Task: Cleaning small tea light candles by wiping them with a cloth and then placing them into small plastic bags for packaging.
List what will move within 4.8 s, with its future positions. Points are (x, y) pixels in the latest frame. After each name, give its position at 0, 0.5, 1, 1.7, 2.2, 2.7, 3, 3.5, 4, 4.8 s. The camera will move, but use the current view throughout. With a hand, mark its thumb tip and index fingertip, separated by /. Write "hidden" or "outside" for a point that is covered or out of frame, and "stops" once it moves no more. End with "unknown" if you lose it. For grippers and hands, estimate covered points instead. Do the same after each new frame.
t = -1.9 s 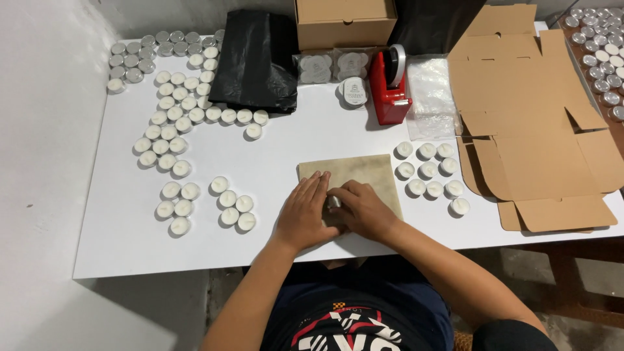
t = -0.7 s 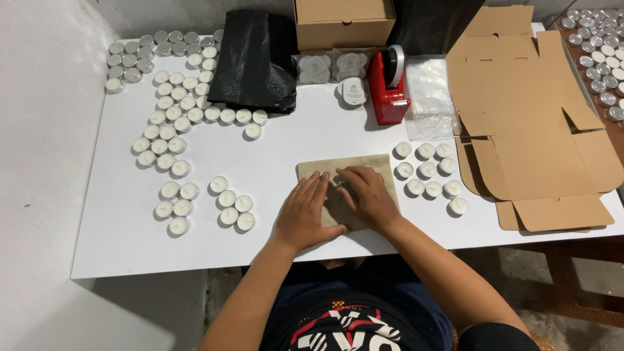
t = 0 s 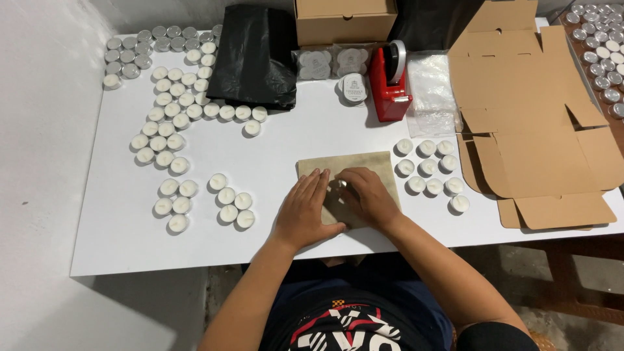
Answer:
white tea light candle: (343, 184) (337, 192) (338, 207) (436, 205) stops
white tea light candle: (244, 201) (244, 201) (244, 201) (244, 201) (244, 201) (243, 202) (277, 202) (337, 201) (336, 190) (346, 182)
left hand: (349, 228)/(328, 172) (347, 227)/(327, 173) (342, 228)/(327, 173) (350, 230)/(328, 175) (350, 228)/(331, 178) (254, 205)/(248, 190) (252, 196)/(244, 180) (341, 207)/(343, 184) (336, 218)/(323, 175) (341, 220)/(322, 173)
right hand: (340, 190)/(337, 178) (335, 197)/(333, 181) (336, 215)/(331, 199) (427, 211)/(436, 202) (358, 210)/(357, 197) (354, 210)/(355, 197) (355, 211)/(355, 198) (355, 210)/(356, 197) (337, 199)/(336, 182) (345, 193)/(344, 174)

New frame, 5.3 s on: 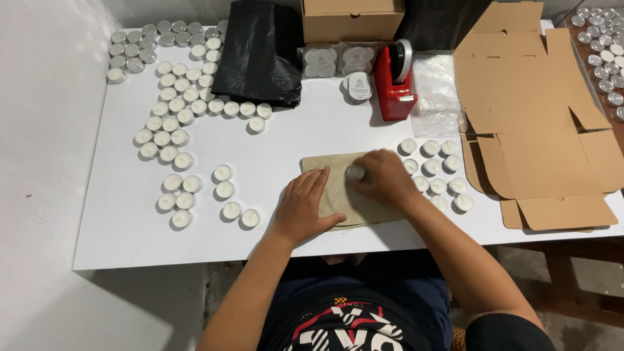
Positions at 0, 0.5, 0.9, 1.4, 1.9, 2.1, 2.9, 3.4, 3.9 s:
white tea light candle: (355, 173) (338, 197) (345, 185) (338, 198) (363, 159) (346, 181) (337, 199) (364, 158) (340, 193)
right hand: (354, 182)/(355, 162) (335, 210)/(334, 189) (343, 197)/(343, 178) (332, 210)/(335, 191) (357, 168)/(362, 151) (344, 192)/(347, 172) (331, 209)/(334, 190) (357, 164)/(363, 150) (337, 204)/(336, 185)

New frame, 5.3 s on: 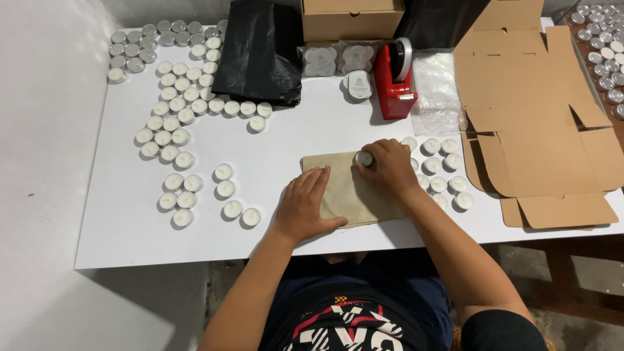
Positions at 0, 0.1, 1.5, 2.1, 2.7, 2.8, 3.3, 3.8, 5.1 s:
white tea light candle: (364, 159) (337, 197) (370, 166) (416, 207) hidden hidden hidden hidden (419, 198)
folded beige cloth: (351, 188) (351, 188) (351, 188) (351, 188) (351, 188) (349, 189) (325, 181) (279, 181) (255, 173)
left hand: (346, 223)/(327, 170) (339, 221)/(326, 169) (344, 222)/(327, 170) (345, 226)/(332, 179) (335, 195)/(330, 173) (330, 181)/(322, 156) (285, 165)/(292, 153) (300, 226)/(274, 179) (262, 204)/(247, 176)
right hand: (355, 177)/(358, 158) (332, 208)/(334, 189) (365, 175)/(368, 160) (413, 212)/(418, 204) (401, 213)/(388, 202) (396, 221)/(382, 209) (391, 212)/(385, 201) (382, 212)/(383, 201) (442, 115)/(445, 107)

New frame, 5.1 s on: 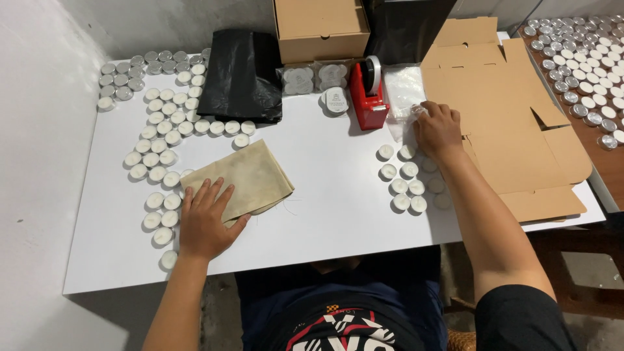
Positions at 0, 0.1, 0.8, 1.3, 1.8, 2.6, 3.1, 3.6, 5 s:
small clear plastic bag: hidden (408, 109) (409, 123) (412, 118) (404, 113) (344, 207) (341, 198) (330, 190) (331, 188)
left hand: (248, 215)/(233, 189) (249, 216)/(233, 189) (248, 216)/(232, 190) (249, 215)/(233, 189) (249, 215)/(232, 189) (322, 236)/(297, 175) (327, 201)/(326, 192) (330, 194)/(319, 200) (332, 212)/(328, 210)
right hand: (416, 123)/(419, 116) (419, 121)/(421, 118) (430, 130)/(427, 127) (434, 123)/(434, 119) (427, 112)/(428, 108) (374, 190)/(375, 179) (363, 187)/(367, 175) (323, 224)/(338, 201) (382, 221)/(378, 212)

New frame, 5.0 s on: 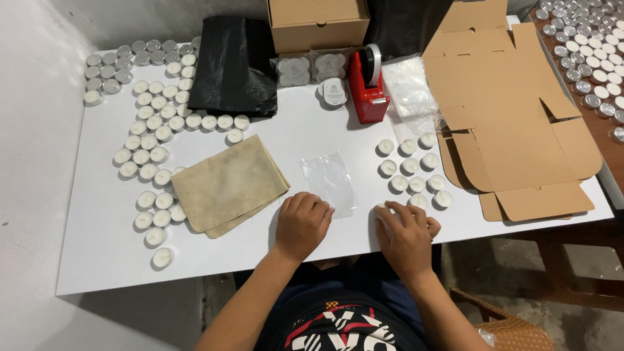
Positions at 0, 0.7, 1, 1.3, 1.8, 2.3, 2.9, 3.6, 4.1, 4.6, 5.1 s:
white tea light candle: (417, 201) (417, 201) (417, 201) (409, 204) (395, 210) (339, 208) (305, 173) stops
white tea light candle: hidden (346, 209) (335, 184) (319, 164) stops
white tea light candle: (399, 183) (399, 183) (399, 183) (399, 183) (399, 183) (399, 183) (399, 183) (384, 192) (345, 205) (327, 177) (327, 177)
white tea light candle: (388, 168) (388, 168) (388, 168) (388, 168) (388, 168) (388, 168) (388, 168) (388, 168) (388, 168) (388, 168) (372, 184)
right hand: (381, 220)/(376, 210) (348, 220)/(348, 207) (349, 221)/(346, 210) (389, 210)/(392, 197) (393, 215)/(391, 205) (339, 218)/(342, 214) (349, 219)/(345, 201) (384, 206)/(382, 194) (347, 214)/(351, 205) (353, 220)/(351, 210) (378, 194)/(374, 188)

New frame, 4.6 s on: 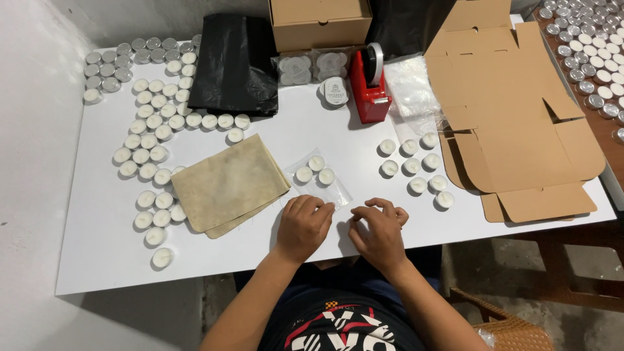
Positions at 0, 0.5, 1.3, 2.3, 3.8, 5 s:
white tea light candle: (389, 168) (373, 185) (338, 207) (312, 187) (312, 187) hidden
white printed paper label: (334, 91) (334, 91) (334, 91) (332, 91) (340, 234) (315, 183)
left hand: (331, 209)/(332, 207) (328, 208)/(329, 207) (330, 210)/(331, 206) (321, 211)/(326, 212) (321, 207)/(323, 206) (317, 211)/(321, 207)
right hand: (354, 221)/(351, 211) (379, 195)/(375, 190) (350, 219)/(347, 210) (333, 113)/(328, 100) (354, 230)/(352, 236) (326, 201)/(331, 192)

